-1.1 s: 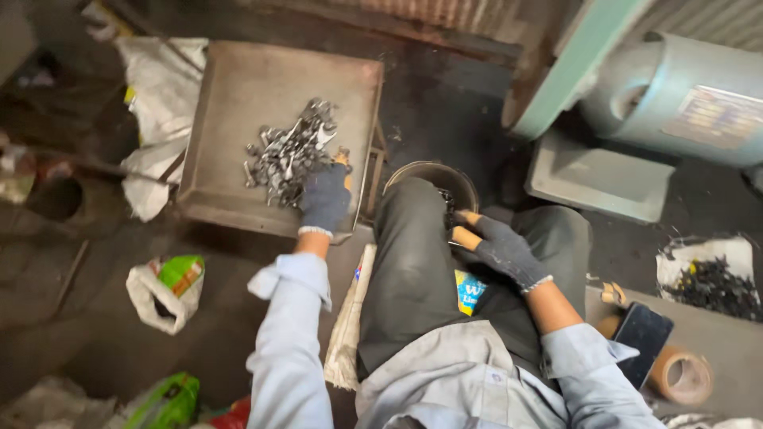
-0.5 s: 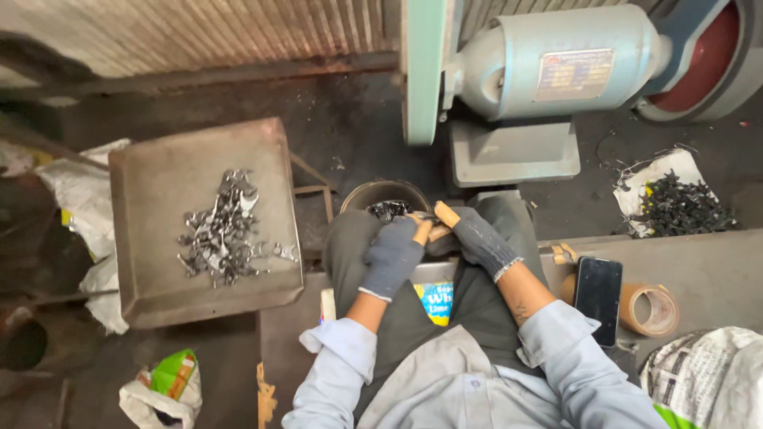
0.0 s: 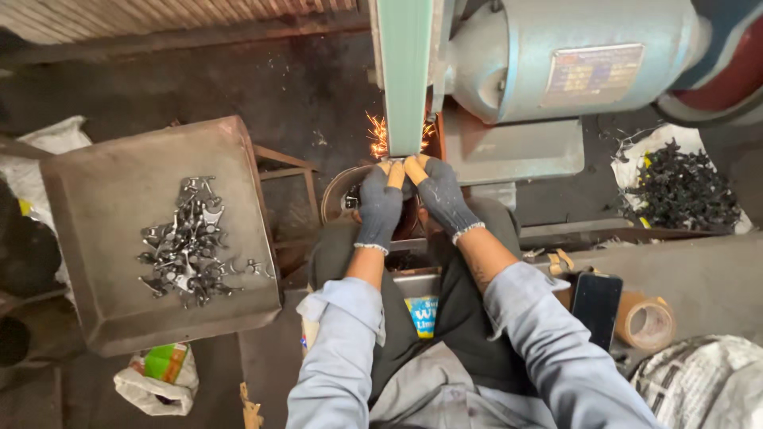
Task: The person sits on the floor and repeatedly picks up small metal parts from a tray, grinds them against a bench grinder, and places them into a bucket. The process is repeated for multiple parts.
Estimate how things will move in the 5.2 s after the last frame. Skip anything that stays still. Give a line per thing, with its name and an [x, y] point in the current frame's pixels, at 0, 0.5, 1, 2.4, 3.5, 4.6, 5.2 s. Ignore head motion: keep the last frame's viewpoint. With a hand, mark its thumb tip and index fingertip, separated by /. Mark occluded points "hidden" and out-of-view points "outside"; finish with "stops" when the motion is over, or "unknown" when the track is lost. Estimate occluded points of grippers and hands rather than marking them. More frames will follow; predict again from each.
small forked metal part: [401, 160] [415, 156] [449, 342] hidden hidden hidden hidden
small forked metal part: [259, 268] [259, 268] [259, 268] [259, 268] [259, 268] hidden [375, 213]
left hand: [400, 163]/[403, 161] [423, 165]/[422, 164] [442, 336]/[437, 330] [397, 310]/[378, 290] [389, 321]/[372, 300] [263, 242]/[256, 223] [381, 225]/[376, 216]
right hand: [408, 162]/[404, 173] [429, 163]/[418, 162] [449, 351]/[441, 303] [415, 361]/[399, 343] outside/[407, 416] [433, 382]/[426, 331] [392, 232]/[387, 215]

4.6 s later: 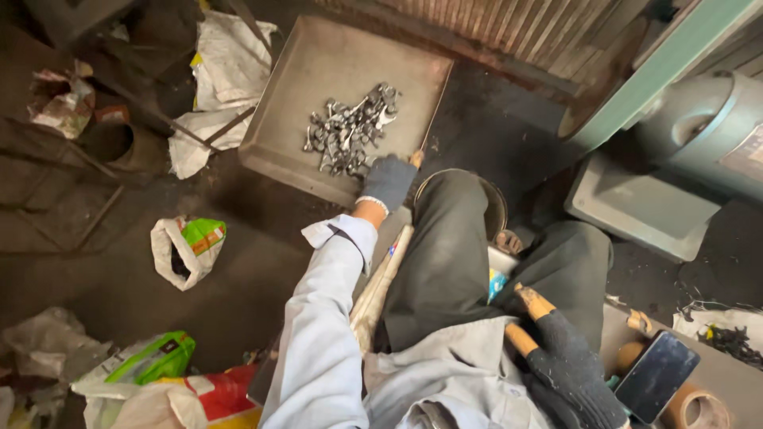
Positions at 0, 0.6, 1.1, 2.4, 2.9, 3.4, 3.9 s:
small forked metal part: hidden [508, 196] [559, 162] hidden hidden hidden hidden
small forked metal part: hidden hidden hidden hidden [536, 202] [564, 159] [563, 168]
left hand: [410, 167]/[412, 152] [526, 197]/[521, 191] [562, 166]/[564, 170] [394, 154]/[391, 152] [531, 210]/[529, 199] [561, 164]/[561, 168] [560, 173]/[555, 173]
right hand: [509, 330]/[523, 291] [531, 207]/[525, 198] [580, 160]/[563, 164] [495, 239]/[502, 220] [546, 211]/[539, 204] [575, 160]/[559, 164] [578, 167]/[563, 176]

